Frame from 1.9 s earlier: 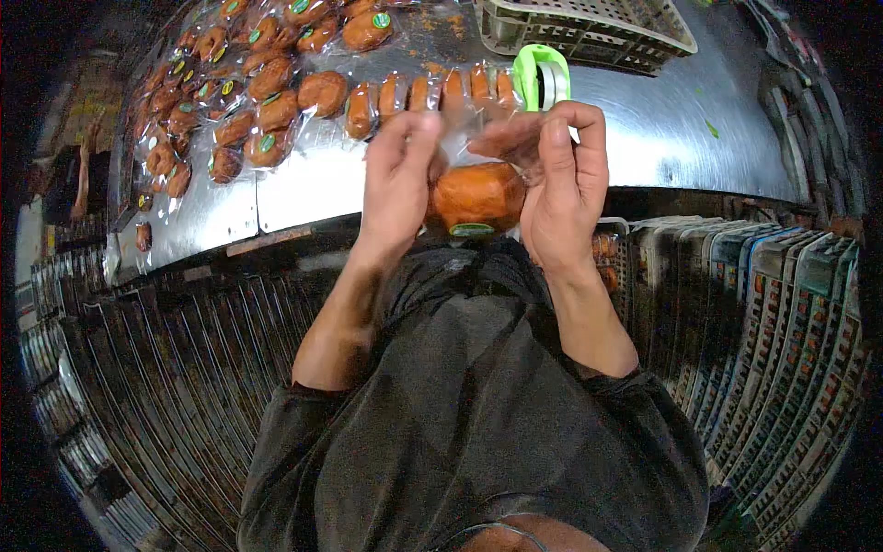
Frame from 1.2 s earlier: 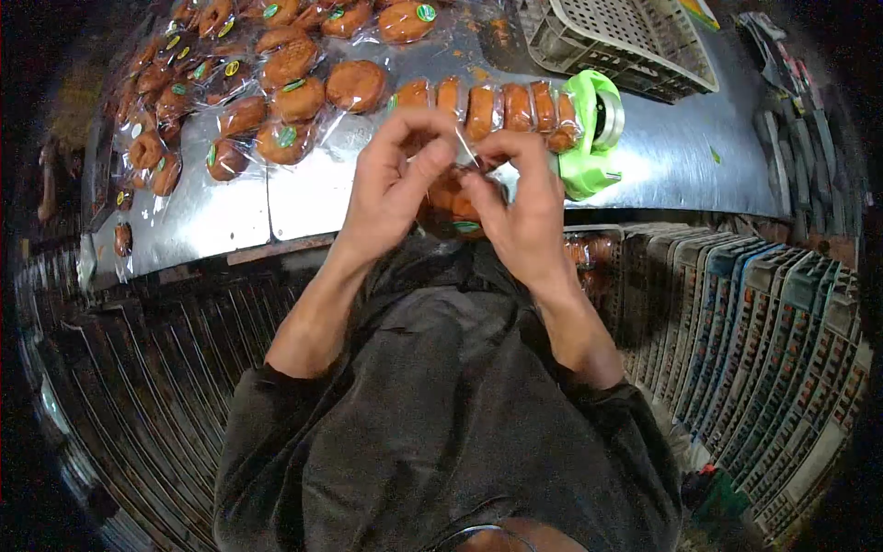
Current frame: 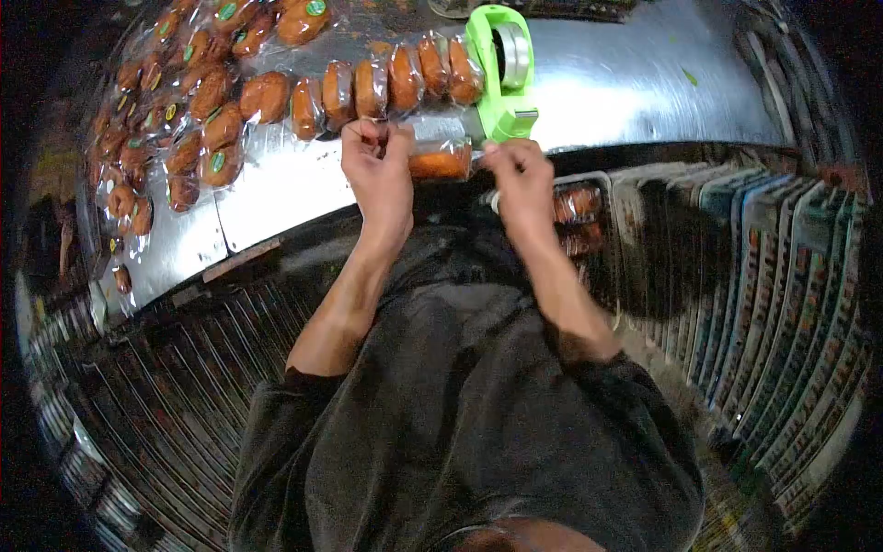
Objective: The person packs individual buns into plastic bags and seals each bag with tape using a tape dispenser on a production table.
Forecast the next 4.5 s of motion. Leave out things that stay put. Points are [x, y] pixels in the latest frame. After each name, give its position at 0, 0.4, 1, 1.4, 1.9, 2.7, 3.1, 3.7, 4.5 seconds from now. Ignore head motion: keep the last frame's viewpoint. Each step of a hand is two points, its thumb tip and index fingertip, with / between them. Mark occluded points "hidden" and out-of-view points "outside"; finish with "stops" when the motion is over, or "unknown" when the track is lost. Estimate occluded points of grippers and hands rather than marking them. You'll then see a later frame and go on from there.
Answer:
bagged bun with green label: [439, 161] [321, 167] [289, 94] outside hidden hidden hidden hidden hidden
row of bagged buns: [370, 88] [370, 88] [366, 97] outside outside outside stops
bagged golden bun: hidden hidden hidden hidden hidden outside [338, 1] [405, 170] [295, 158]
left hand: [405, 124]/[381, 132] [284, 154]/[285, 127] [325, 119]/[298, 46] outside outside [260, 36]/[270, 39] [354, 15]/outside [348, 117]/[362, 118] [227, 77]/[241, 90]
right hand: [488, 148]/[492, 158] [336, 158]/[345, 141] [359, 83]/[342, 60] unknown

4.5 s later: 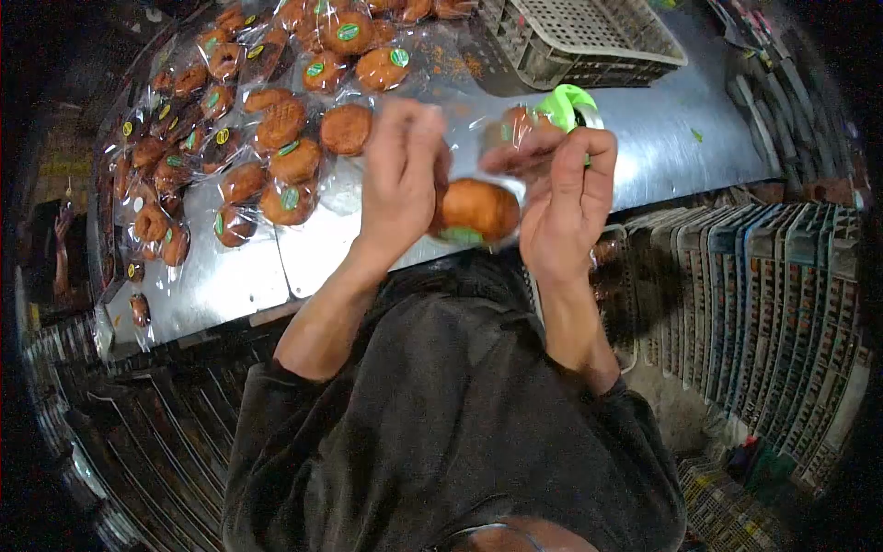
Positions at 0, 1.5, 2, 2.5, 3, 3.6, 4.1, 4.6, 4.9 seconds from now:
bagged golden bun: [475, 211] [548, 222] [526, 206] [489, 167] [488, 127] stops
bagged bun with green label: [382, 66] [382, 66] [382, 66] [382, 66] [400, 74] [536, 200] [543, 198] [524, 205] [505, 222]
left hand: [430, 115]/[433, 132] [560, 181]/[536, 186] [522, 172]/[505, 177] [495, 154]/[463, 128] [419, 83]/[391, 46] [553, 147]/[548, 133] [571, 143]/[571, 159] [513, 160]/[512, 157] [484, 131]/[483, 157]
right hand: [565, 147]/[558, 146] [621, 171]/[630, 167] [577, 219]/[578, 226] [541, 159]/[544, 146] [595, 173]/[609, 153] [580, 149]/[575, 155] [642, 159]/[628, 148] [627, 139]/[609, 142] [597, 136]/[581, 139]

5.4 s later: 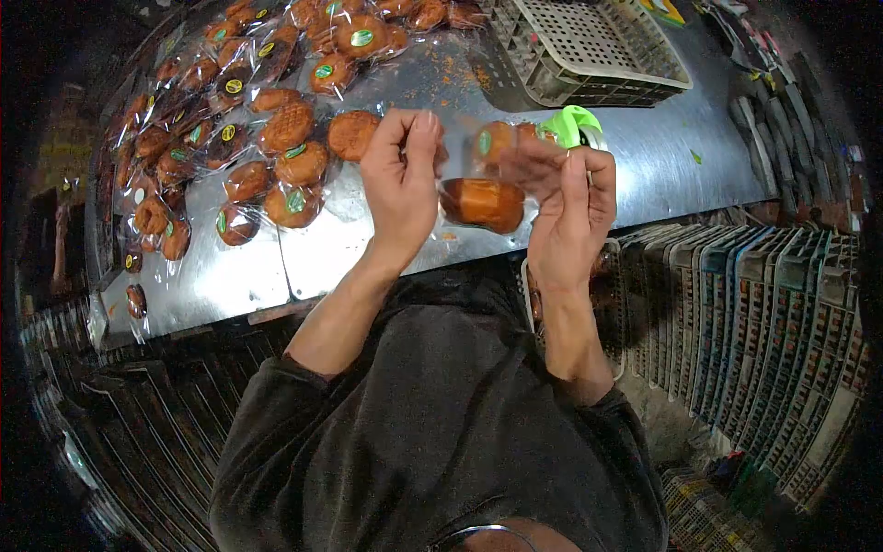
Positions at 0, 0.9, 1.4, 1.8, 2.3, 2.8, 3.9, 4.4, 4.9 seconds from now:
bagged bun with green label: [483, 203] [523, 230] [546, 216] [534, 216] [520, 217] [474, 171] [530, 213] [515, 203] [476, 147]
left hand: [429, 115]/[440, 132] [531, 190]/[523, 164] [559, 187]/[547, 195] [541, 179]/[527, 181] [524, 178]/[507, 179] [456, 104]/[466, 90] [555, 174]/[540, 181] [518, 174]/[514, 191] [481, 139]/[456, 123]
right hand: [576, 156]/[562, 155] [541, 215]/[547, 193] [585, 186]/[590, 182] [603, 172]/[603, 179] [534, 188]/[552, 162] [495, 134]/[480, 141] [596, 183]/[595, 191] [533, 203]/[537, 189] [550, 161]/[553, 155]

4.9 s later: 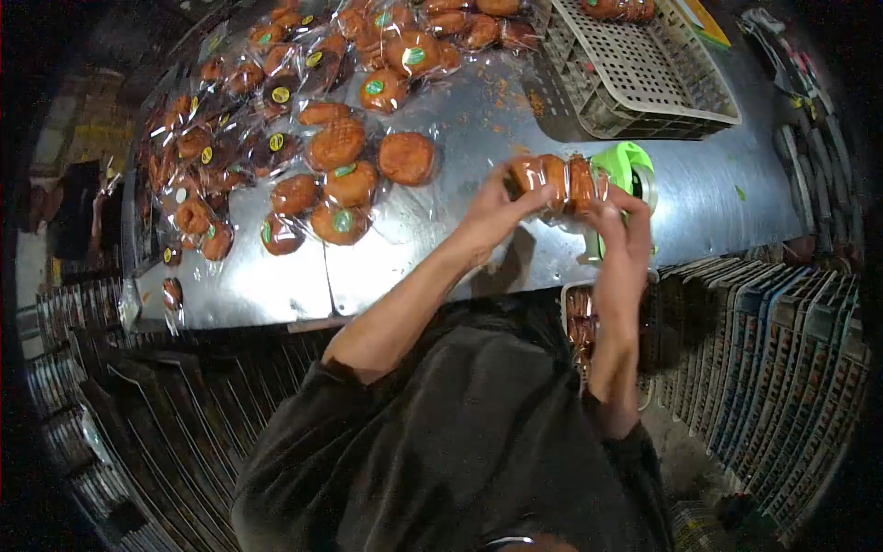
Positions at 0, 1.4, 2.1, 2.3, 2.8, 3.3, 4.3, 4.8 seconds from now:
bagged bun with green label: [528, 181] [492, 176] [492, 176] [492, 176] [492, 176] [492, 176] [492, 176] [509, 179]
bagged bun with green label: [413, 54] [640, 281] [566, 310] [561, 292] [489, 261] [511, 235] [563, 285] [456, 175]
left hand: [536, 181]/[511, 157] [628, 290]/[623, 291] [562, 243]/[561, 244] [591, 293]/[578, 264] [457, 230]/[455, 207] [492, 211]/[469, 228] [570, 254]/[553, 249] [471, 194]/[457, 164]
right hand: [603, 212]/[606, 204] [697, 303]/[701, 301] [669, 269]/[651, 271] [633, 260]/[620, 256] [480, 248]/[486, 226] [511, 213]/[530, 185] [583, 268]/[588, 231] [511, 196]/[493, 148]

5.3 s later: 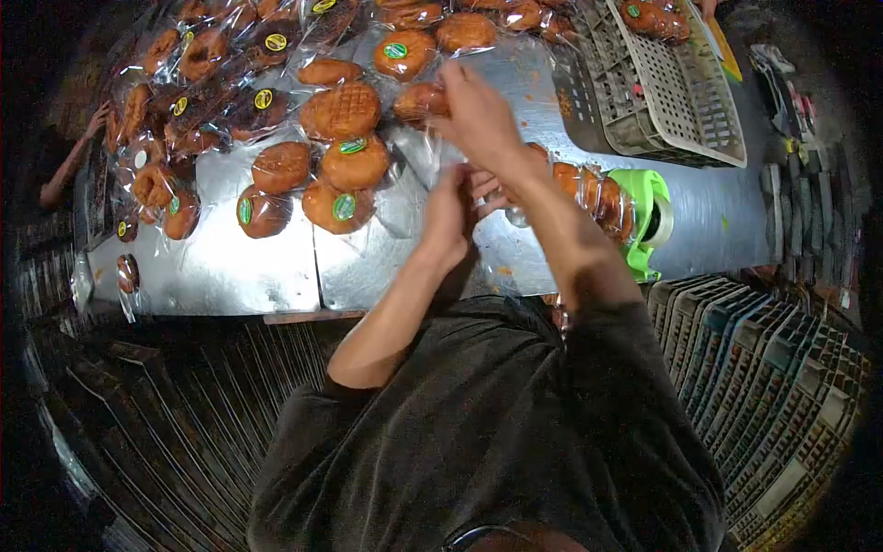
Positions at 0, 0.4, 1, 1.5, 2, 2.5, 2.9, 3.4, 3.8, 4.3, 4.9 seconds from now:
bagged bun with green label: [499, 186] [512, 181] [530, 174] stops
round bagged bun: [424, 102] [559, 222] [634, 347] [647, 349] [563, 314] [574, 271] [619, 294] [597, 303] [559, 263] [505, 157] [503, 159]
bagged bun with green label: [404, 54] [404, 54] [404, 54] [404, 54] [404, 54] [404, 54] [404, 54] [404, 54] [404, 54] [404, 54] [529, 177]
left hand: [453, 156]/[485, 158] [535, 170]/[554, 180] [631, 309]/[621, 312] [657, 337]/[651, 329] [584, 306]/[579, 285] [572, 254]/[553, 264] [631, 278]/[614, 281] [609, 282]/[593, 285] [566, 239]/[546, 246] [534, 180]/[517, 147] [523, 115]/[514, 122]
right hand: [432, 121]/[438, 88] [583, 241]/[594, 203] [713, 332]/[699, 323] [712, 341]/[704, 327] [584, 316]/[599, 295] [614, 258]/[627, 237] [653, 253]/[647, 254] [619, 300]/[633, 283] [576, 262]/[591, 243] [631, 177]/[629, 162] [567, 214]/[611, 176]

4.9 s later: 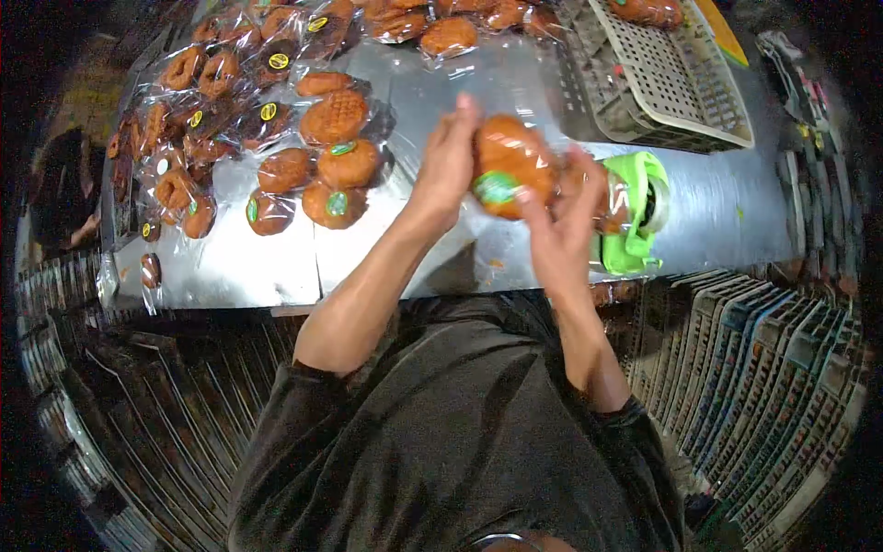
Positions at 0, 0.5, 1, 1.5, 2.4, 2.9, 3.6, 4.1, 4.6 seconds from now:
bagged bun with green label: [511, 163] [511, 163] [511, 163] [511, 163] [511, 163] [511, 163] [511, 163] [517, 147] hidden
bagged bun with green label: [512, 167] [614, 283] [608, 289] [531, 258] [537, 249] [561, 268] [439, 137] [439, 163] hidden
left hand: [468, 97]/[477, 110] [652, 278]/[644, 273] [691, 324]/[685, 287] [568, 253]/[565, 238] [576, 231]/[550, 221] [583, 252]/[566, 254] [462, 128]/[433, 94] [499, 157]/[487, 101] outside
right hand: [526, 188]/[572, 147] [698, 289]/[691, 286] [706, 289]/[699, 285] [576, 275]/[591, 260] [649, 238]/[648, 244] [612, 294]/[612, 292] [560, 212]/[584, 150] [544, 143]/[524, 102] outside

